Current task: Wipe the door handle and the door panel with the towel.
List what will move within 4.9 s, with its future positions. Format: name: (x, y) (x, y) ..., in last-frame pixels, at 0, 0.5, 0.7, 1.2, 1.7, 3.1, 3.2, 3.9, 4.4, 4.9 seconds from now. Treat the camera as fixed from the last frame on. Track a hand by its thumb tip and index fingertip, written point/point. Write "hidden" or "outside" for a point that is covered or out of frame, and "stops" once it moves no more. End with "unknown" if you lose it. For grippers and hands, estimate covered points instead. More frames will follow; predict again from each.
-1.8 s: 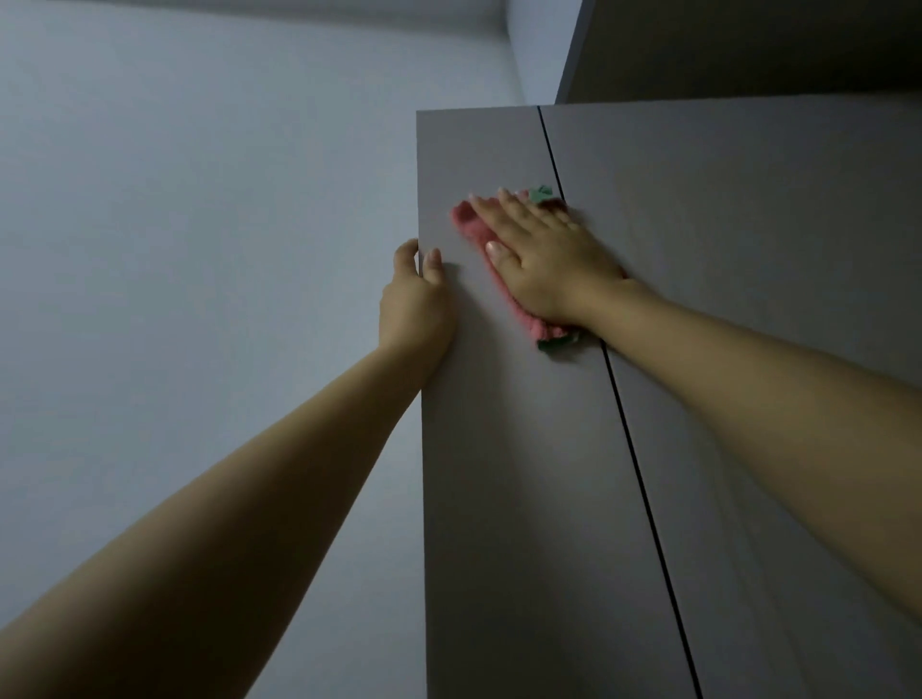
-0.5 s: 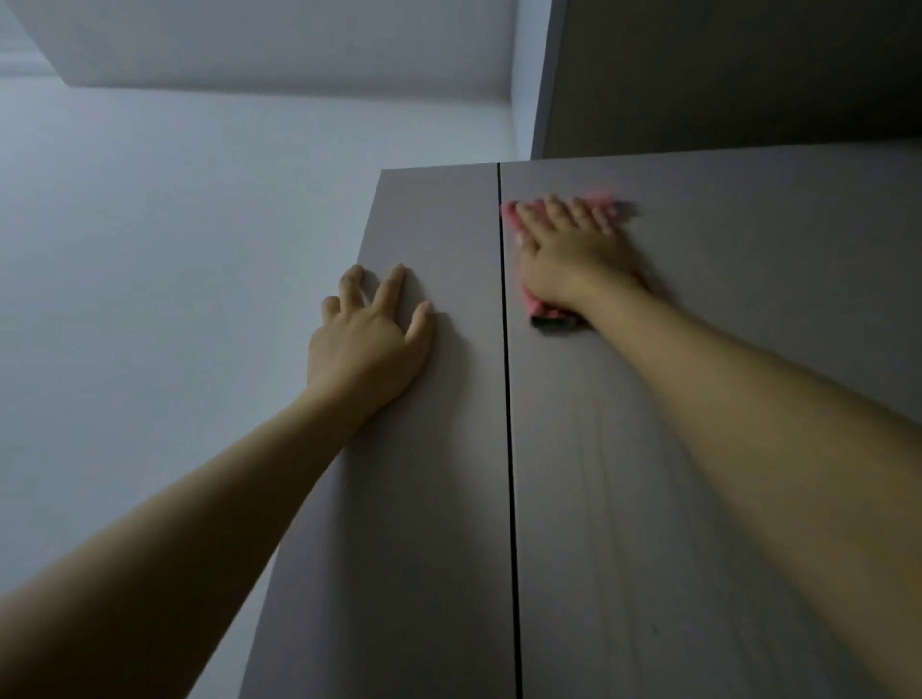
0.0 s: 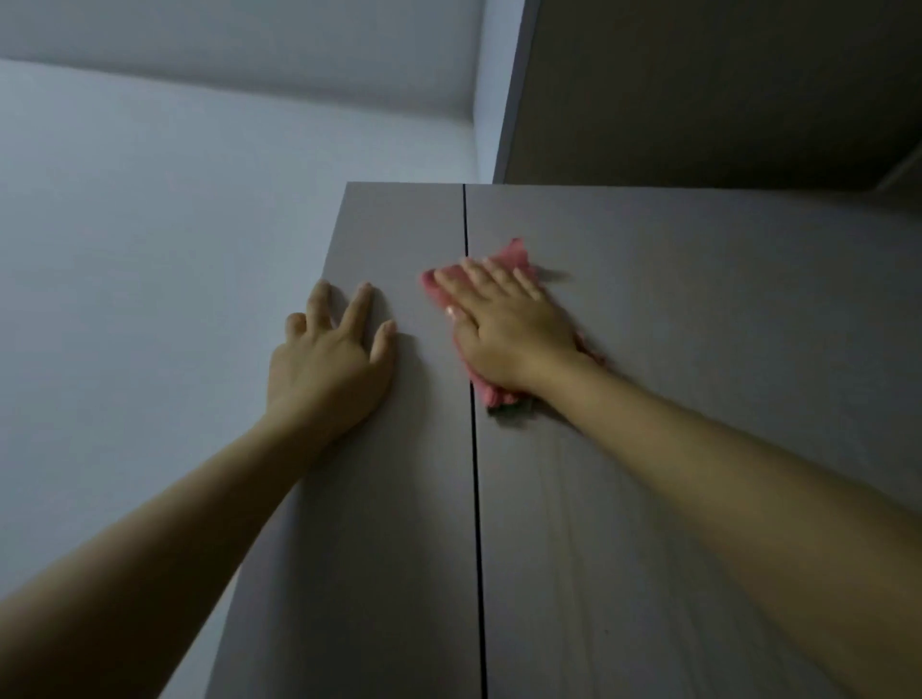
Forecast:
pink and green towel: (504, 323) (592, 343) (660, 288) (686, 309) (719, 350) (886, 316) (885, 376) outside outside outside
left hand: (388, 320)/(363, 278) (393, 316)/(381, 286) (441, 304)/(423, 267) (585, 321)/(543, 282) (586, 324)/(543, 280) (758, 355)/(711, 316) (759, 350)/(707, 316) (914, 373)/(843, 330) (921, 369)/(842, 329) outside/(838, 334)
right hand: (454, 301)/(448, 259) (547, 309)/(532, 266) (624, 247)/(627, 218) (645, 280)/(632, 243) (671, 323)/(643, 278) (852, 283)/(838, 251) (844, 348)/(813, 302) outside outside outside

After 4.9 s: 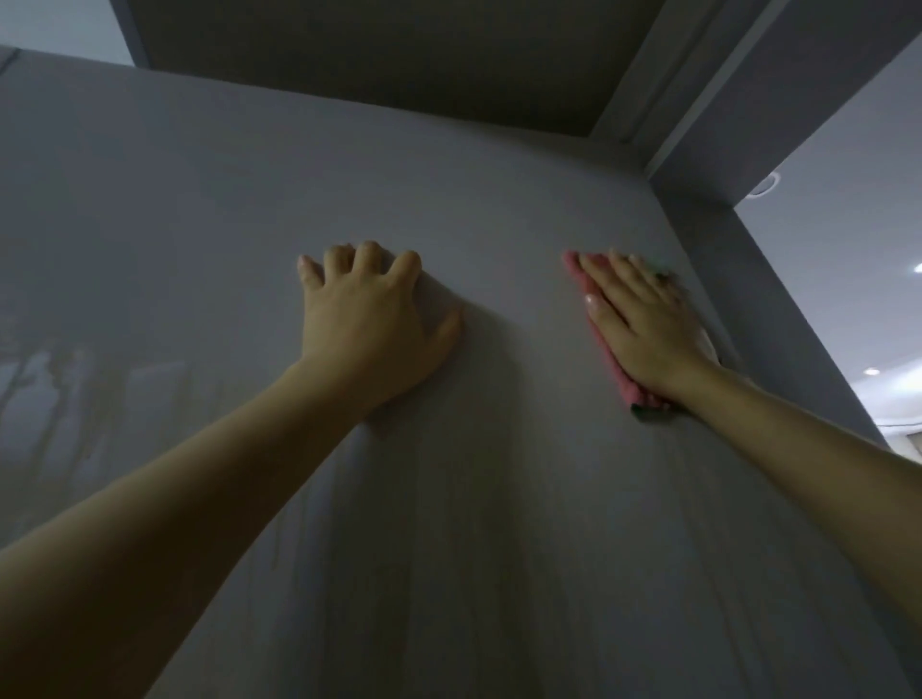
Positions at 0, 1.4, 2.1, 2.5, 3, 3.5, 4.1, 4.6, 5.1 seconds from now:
pink and green towel: (634, 329) (585, 354) (494, 345) (446, 345) (340, 372) (272, 442) (48, 406) outside outside
left hand: (459, 310)/(412, 266) (396, 298)/(385, 246) (266, 364)/(253, 287) (223, 346)/(228, 269) (143, 354)/(178, 281) (278, 383)/(261, 311) (120, 360)/(122, 280) outside outside
right hand: (593, 294)/(593, 250) (538, 320)/(553, 272) (441, 310)/(448, 258) (388, 310)/(394, 258) (265, 332)/(289, 267) (321, 355)/(276, 311) (257, 382)/(249, 344) (43, 405)/(51, 353) outside

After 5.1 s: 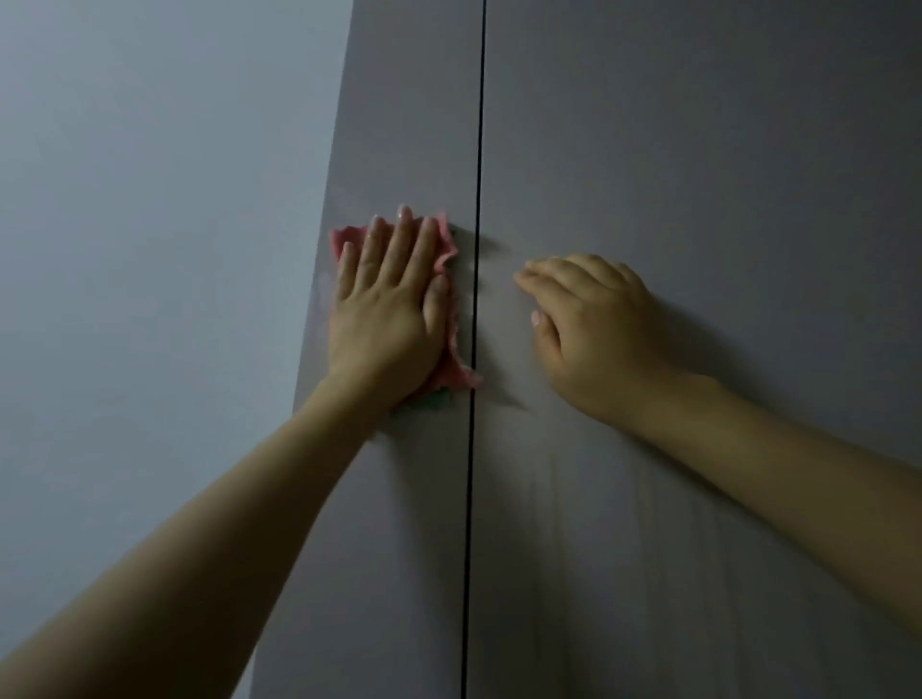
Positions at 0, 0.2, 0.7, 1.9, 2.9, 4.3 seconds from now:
pink and green towel: (399, 306) (397, 359) (360, 376) (533, 488) (659, 413) (867, 522)
left hand: (439, 275)/(422, 216) (434, 328)/(436, 267) (401, 350)/(401, 287) (582, 468)/(587, 392) (475, 436)/(461, 362) (645, 576)/(621, 474)
right hand: (543, 316)/(531, 279) (535, 325)/(531, 283) (509, 382)/(495, 331) (737, 416)/(686, 376) (598, 394)/(621, 320) (789, 500)/(772, 415)

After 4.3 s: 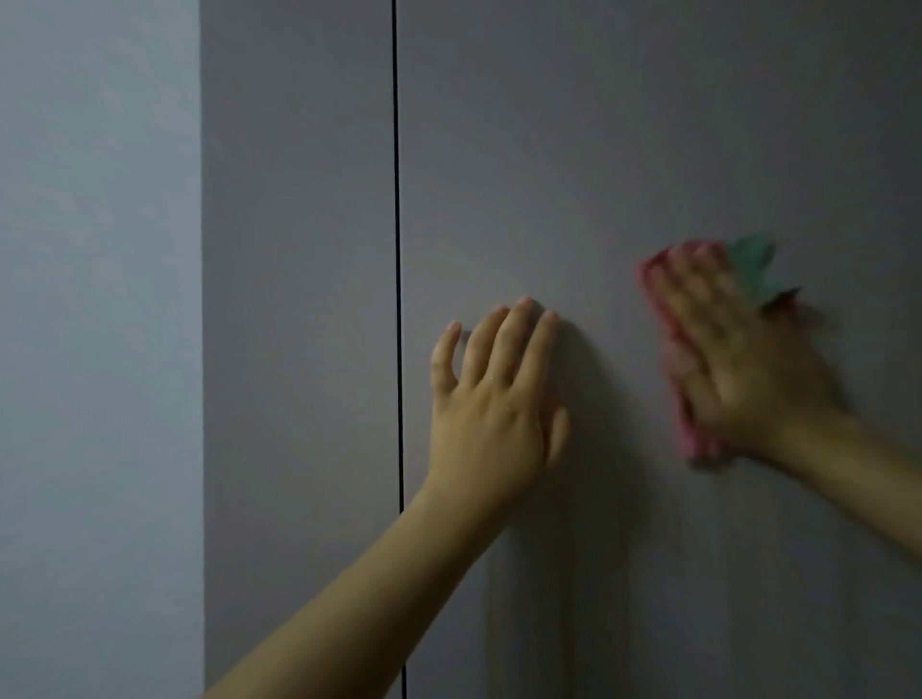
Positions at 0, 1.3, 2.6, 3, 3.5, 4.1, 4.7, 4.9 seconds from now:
pink and green towel: (720, 343) outside outside outside outside outside outside outside
left hand: (551, 396)/(536, 320) (755, 449)/(721, 370) (892, 426)/(844, 332) (889, 421)/(865, 341) (877, 420)/(852, 343) (895, 426)/(858, 341) (909, 437)/(858, 344) (908, 435)/(859, 341)
right hand: (667, 332)/(665, 263) (881, 276)/(904, 214) outside outside outside outside outside outside

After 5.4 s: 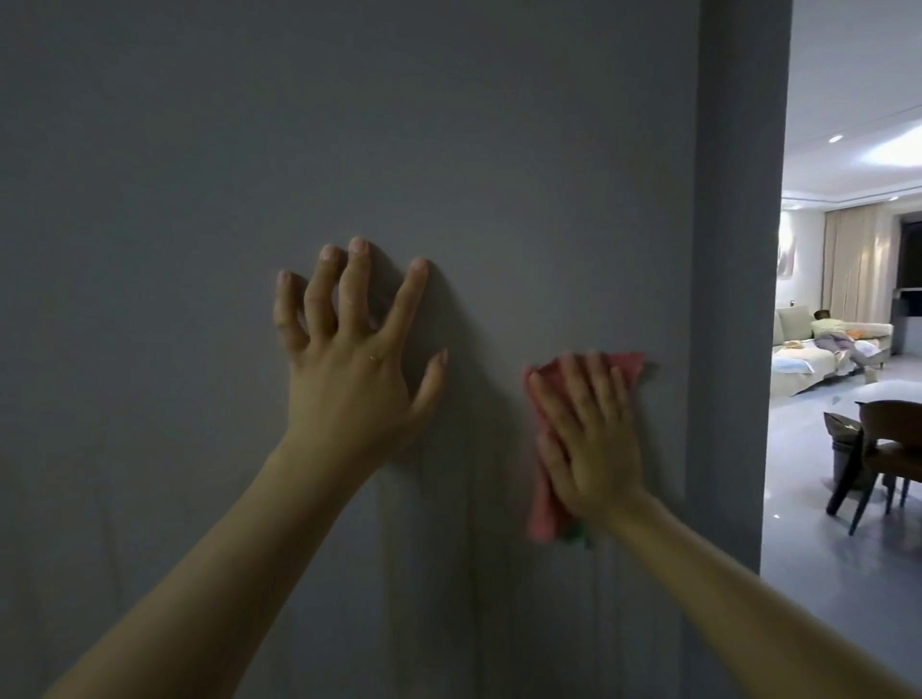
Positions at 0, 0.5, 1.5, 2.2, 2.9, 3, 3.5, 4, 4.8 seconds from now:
pink and green towel: (579, 438) (569, 380) (345, 455) (275, 411) (86, 504) (103, 428) outside outside outside
left hand: (439, 349)/(409, 260) (310, 355)/(286, 267) (144, 425)/(101, 325) outside outside outside outside outside outside
right hand: (537, 422)/(539, 362) (538, 346)/(561, 292) (292, 438)/(285, 366) (233, 369)/(278, 299) (60, 472)/(41, 385) (56, 386)/(92, 304) outside outside outside

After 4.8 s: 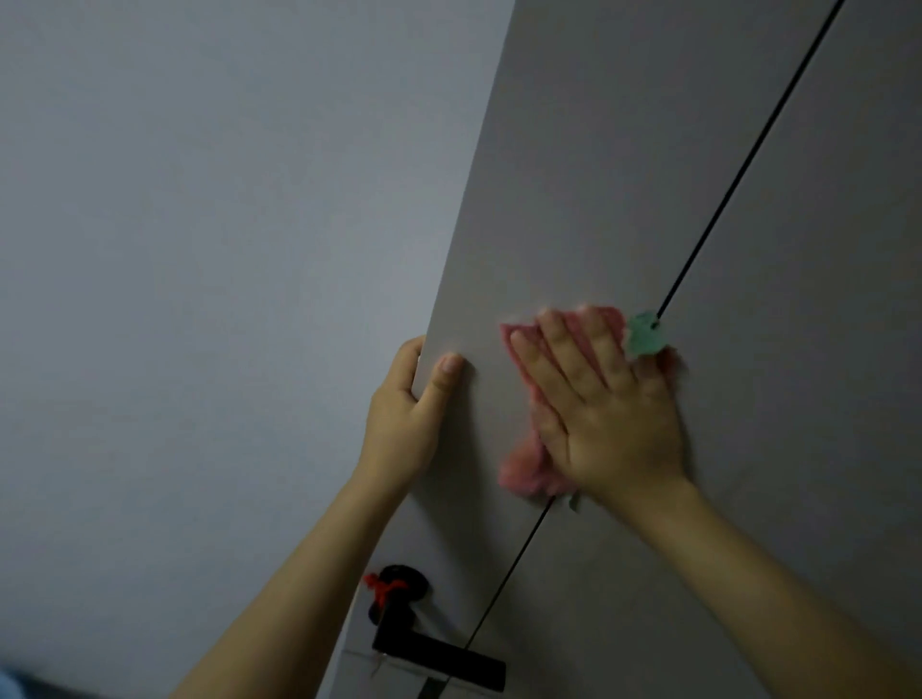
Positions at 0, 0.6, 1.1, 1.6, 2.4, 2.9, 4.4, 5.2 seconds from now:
pink and green towel: (585, 398) (713, 383) (708, 433) (780, 455) outside outside outside outside
left hand: (452, 353)/(453, 339) (450, 351)/(451, 338) (491, 370)/(435, 330) (647, 417)/(631, 343) (855, 441)/(831, 358) outside outside outside
right hand: (539, 385)/(528, 321) (680, 346)/(748, 286) (682, 401)/(756, 360) (726, 424)/(776, 370) outside outside outside outside

